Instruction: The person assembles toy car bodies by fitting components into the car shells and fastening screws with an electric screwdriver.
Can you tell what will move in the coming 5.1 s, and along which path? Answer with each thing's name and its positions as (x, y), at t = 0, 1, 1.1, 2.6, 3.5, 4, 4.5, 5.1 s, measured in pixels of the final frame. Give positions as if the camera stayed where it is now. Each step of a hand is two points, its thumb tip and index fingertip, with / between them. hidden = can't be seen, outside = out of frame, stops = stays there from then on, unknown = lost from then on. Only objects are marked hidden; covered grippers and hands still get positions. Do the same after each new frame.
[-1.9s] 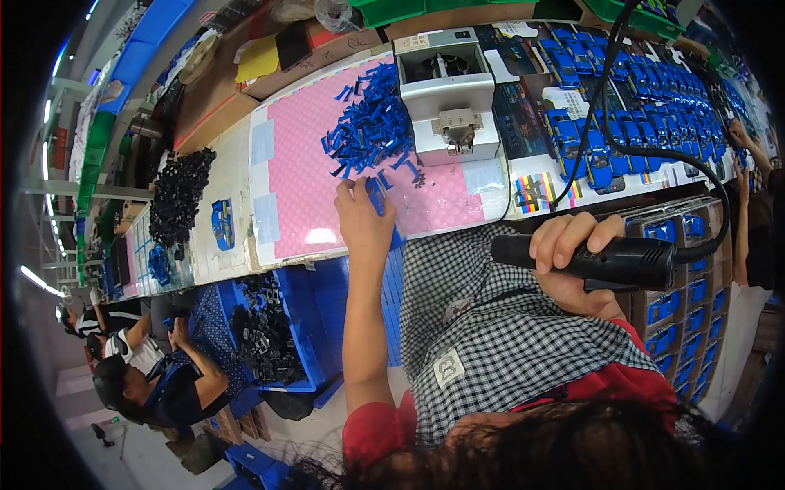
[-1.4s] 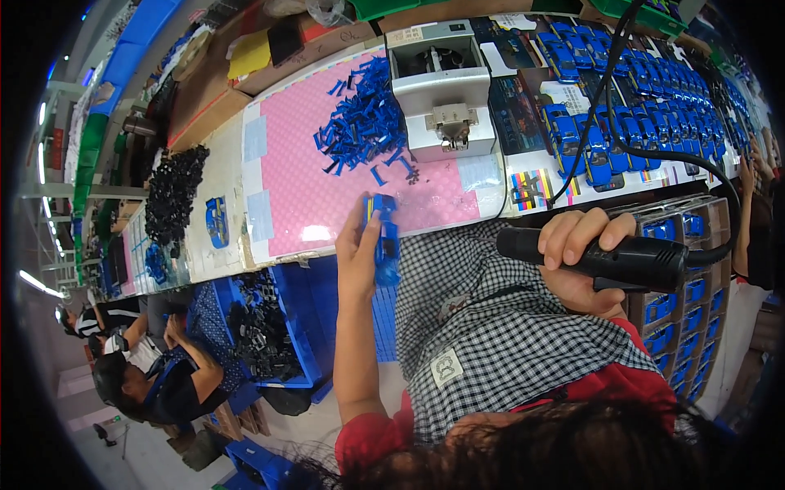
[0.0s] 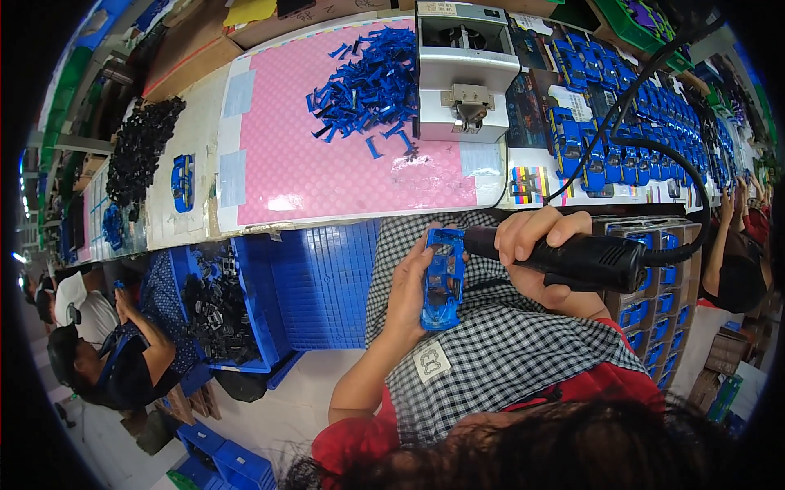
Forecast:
black electric screwdriver: (558, 255) (543, 175) (534, 166) (583, 239) (589, 259) (583, 259) (589, 238) (509, 149)
blue toy car shell: (443, 278) (428, 254) (426, 253) (377, 182) (377, 182) (377, 182) (380, 191) (429, 210)
left hand: (433, 250)/(441, 228) (403, 224)/(430, 224) (401, 223)/(429, 223) (442, 237)/(442, 227) (442, 248)/(441, 238) (443, 248)/(441, 235) (393, 218)/(360, 188) (435, 244)/(426, 221)
right hand: (561, 308)/(554, 232) (549, 220)/(533, 149) (535, 207)/(522, 141) (624, 301)/(602, 220) (623, 321)/(599, 239) (613, 326)/(594, 243) (622, 306)/(600, 217) (509, 181)/(498, 126)

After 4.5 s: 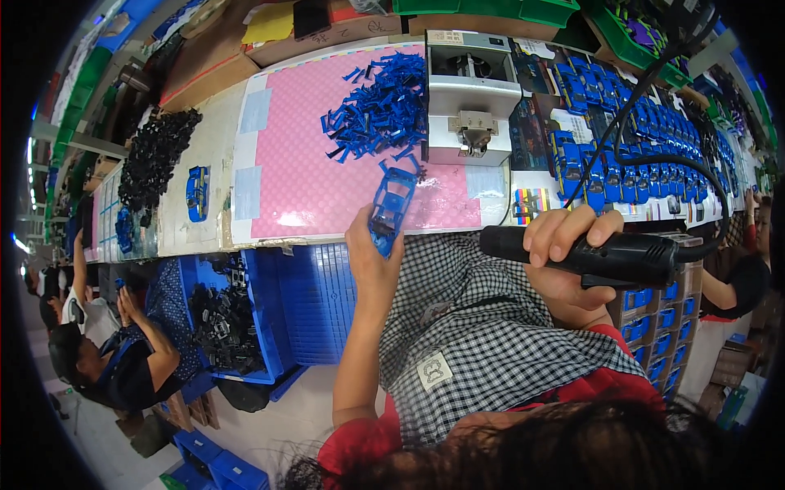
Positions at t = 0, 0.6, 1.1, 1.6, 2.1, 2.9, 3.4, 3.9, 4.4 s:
black electric screwdriver: (583, 254) (510, 173) (498, 161) (488, 176) (482, 229) (551, 218) (557, 230) (578, 239) (637, 286)
blue toy car shell: (390, 211) (436, 230) (439, 230) (445, 227) (433, 232) (230, 198) (222, 184) (210, 191) (210, 191)
left hand: (402, 237)/(371, 207) (441, 263)/(433, 240) (441, 266)/(434, 242) (445, 266)/(437, 240) (444, 261)/(435, 239) (228, 193)/(200, 191) (227, 168)/(211, 159) (389, 153)/(394, 128) (556, 202)/(575, 149)
right hand: (614, 315)/(593, 234) (509, 202)/(501, 151) (480, 183)/(482, 143) (465, 216)/(458, 166) (460, 260)/(457, 207) (543, 235)/(547, 194) (540, 254)/(547, 212) (558, 264)/(565, 221) (628, 306)/(634, 268)

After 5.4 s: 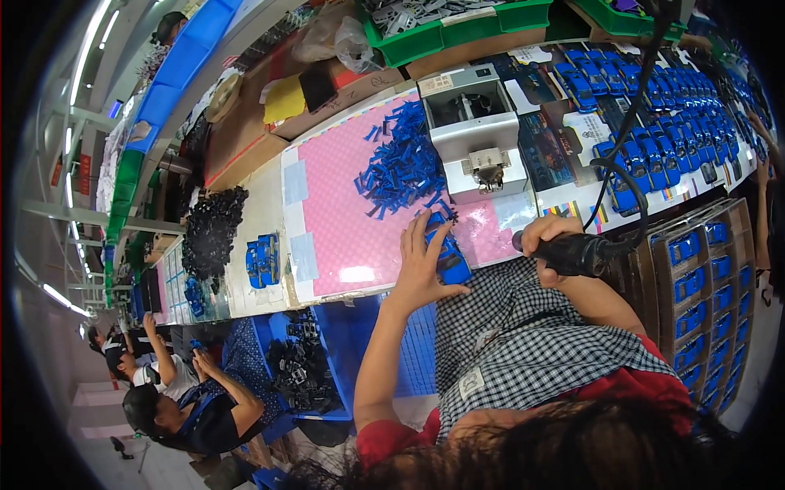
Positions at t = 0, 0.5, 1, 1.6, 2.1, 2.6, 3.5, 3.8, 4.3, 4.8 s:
black electric screwdriver: (564, 252) (569, 255) (573, 257) (571, 260) (572, 257) (578, 258) (573, 259) (559, 250) (562, 265) (566, 268)
blue toy car shell: (446, 250) (425, 248) stops
small blue plastic spoiler: hidden hidden hidden hidden hidden (377, 214) (402, 215) (393, 227) stops
left hand: (465, 286)/(450, 224) (407, 225)/(414, 210) (388, 232)/(388, 224) (383, 234)/(390, 218) (377, 243)/(378, 227) (374, 224)/(374, 212) (398, 226)/(397, 218) (392, 233)/(390, 227) stops
right hand: (535, 279)/(546, 236) (544, 286)/(555, 239) (549, 290)/(559, 241) (546, 292)/(558, 244) (547, 290)/(558, 241) (543, 283)/(555, 240) (547, 284)/(554, 237) (537, 280)/(541, 233) (534, 297)/(547, 250) (539, 301)/(549, 253)

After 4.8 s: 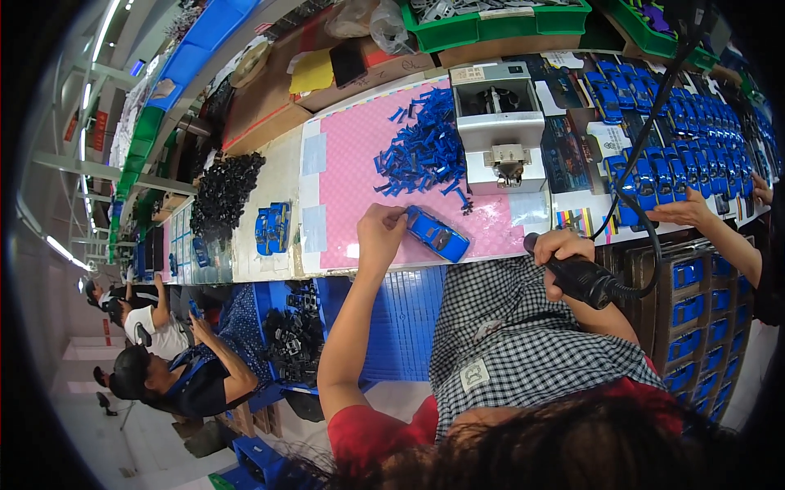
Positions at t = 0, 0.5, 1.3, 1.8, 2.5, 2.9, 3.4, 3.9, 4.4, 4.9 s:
black electric screwdriver: (574, 272) (573, 274) (574, 274) (571, 275) (517, 198) (543, 219) (574, 231) (602, 282) (594, 301) (588, 308)
left hand: (404, 218)/(401, 210) (403, 220)/(400, 211) (401, 214)/(399, 210) (404, 216)/(402, 209) (420, 222)/(418, 210) (469, 249)/(462, 233) (480, 219)/(482, 212) (486, 274)/(497, 283) (473, 290)/(490, 305) (478, 295)/(494, 311)
right hand: (544, 300)/(559, 254) (541, 302)/(559, 255) (540, 298)/(558, 255) (538, 299)/(556, 255) (495, 216)/(507, 180) (543, 248)/(539, 196) (574, 263)/(571, 208) (631, 336)/(619, 269) (619, 356)/(606, 292) (614, 358)/(597, 295)

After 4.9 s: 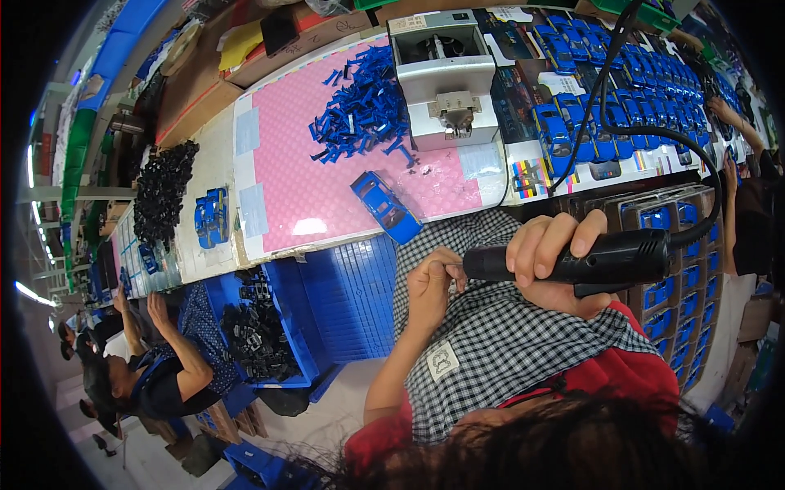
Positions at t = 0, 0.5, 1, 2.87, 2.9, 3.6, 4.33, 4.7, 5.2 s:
black electric screwdriver: (572, 260) (568, 259) (564, 241) (561, 236) (561, 236) (560, 240) (569, 210) (568, 41) (506, 153)
blue toy car shell: (386, 207) (386, 207) (386, 207) (451, 281) (451, 280) (455, 282) (444, 272) (443, 268) (379, 198)
left hand: (436, 259)/(456, 275) (438, 263)/(451, 278) (435, 252)/(443, 259) (434, 251)/(455, 235) (435, 252)/(455, 235) (437, 253)/(452, 231) (422, 246)/(443, 233) (423, 240)/(443, 231) (396, 195)/(372, 166)
right hand: (608, 314)/(580, 244) (606, 314)/(576, 246) (598, 299)/(560, 229) (598, 288)/(568, 215) (598, 288)/(567, 215) (592, 293)/(564, 221) (611, 261)/(582, 185) (574, 35)/(572, 18) (514, 194)/(500, 133)

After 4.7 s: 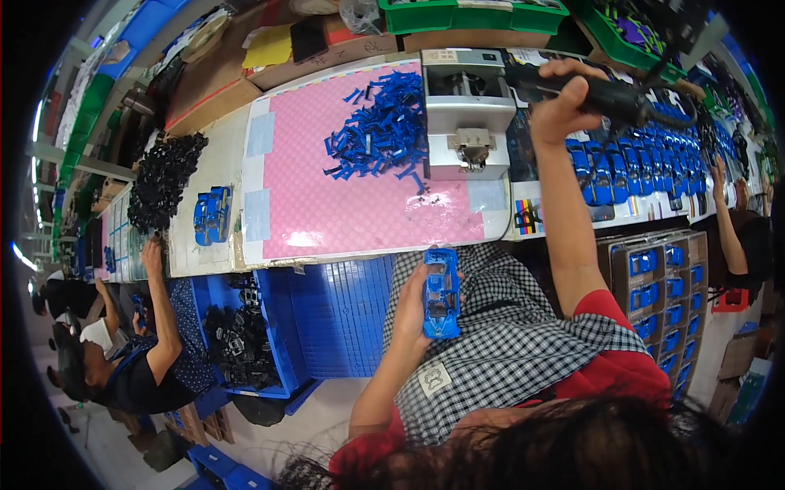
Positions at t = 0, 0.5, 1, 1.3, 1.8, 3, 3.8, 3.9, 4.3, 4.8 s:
black electric screwdriver: (583, 94) (517, 191) (511, 189) (539, 214) (573, 253) (609, 295) (609, 286) (610, 284) (604, 291) (601, 279)
blue toy car shell: (440, 293) (387, 220) (375, 224) stops
left hand: (425, 264)/(443, 258) (403, 220)/(385, 189) (406, 222)/(393, 192) (442, 228)/(437, 210) (452, 253)/(451, 247) (519, 295)/(565, 283) (493, 249)/(550, 264) (500, 240)/(547, 265) (488, 256)/(546, 270) (480, 277)/(517, 279)
right hand: (589, 91)/(588, 74) (523, 229)/(512, 172) (511, 213)/(506, 172) (557, 253)/(541, 194) (593, 302)/(578, 238) (596, 325)/(588, 275) (604, 327)/(587, 277) (606, 330)/(589, 280) (613, 334)/(588, 284) (604, 308)/(582, 267)

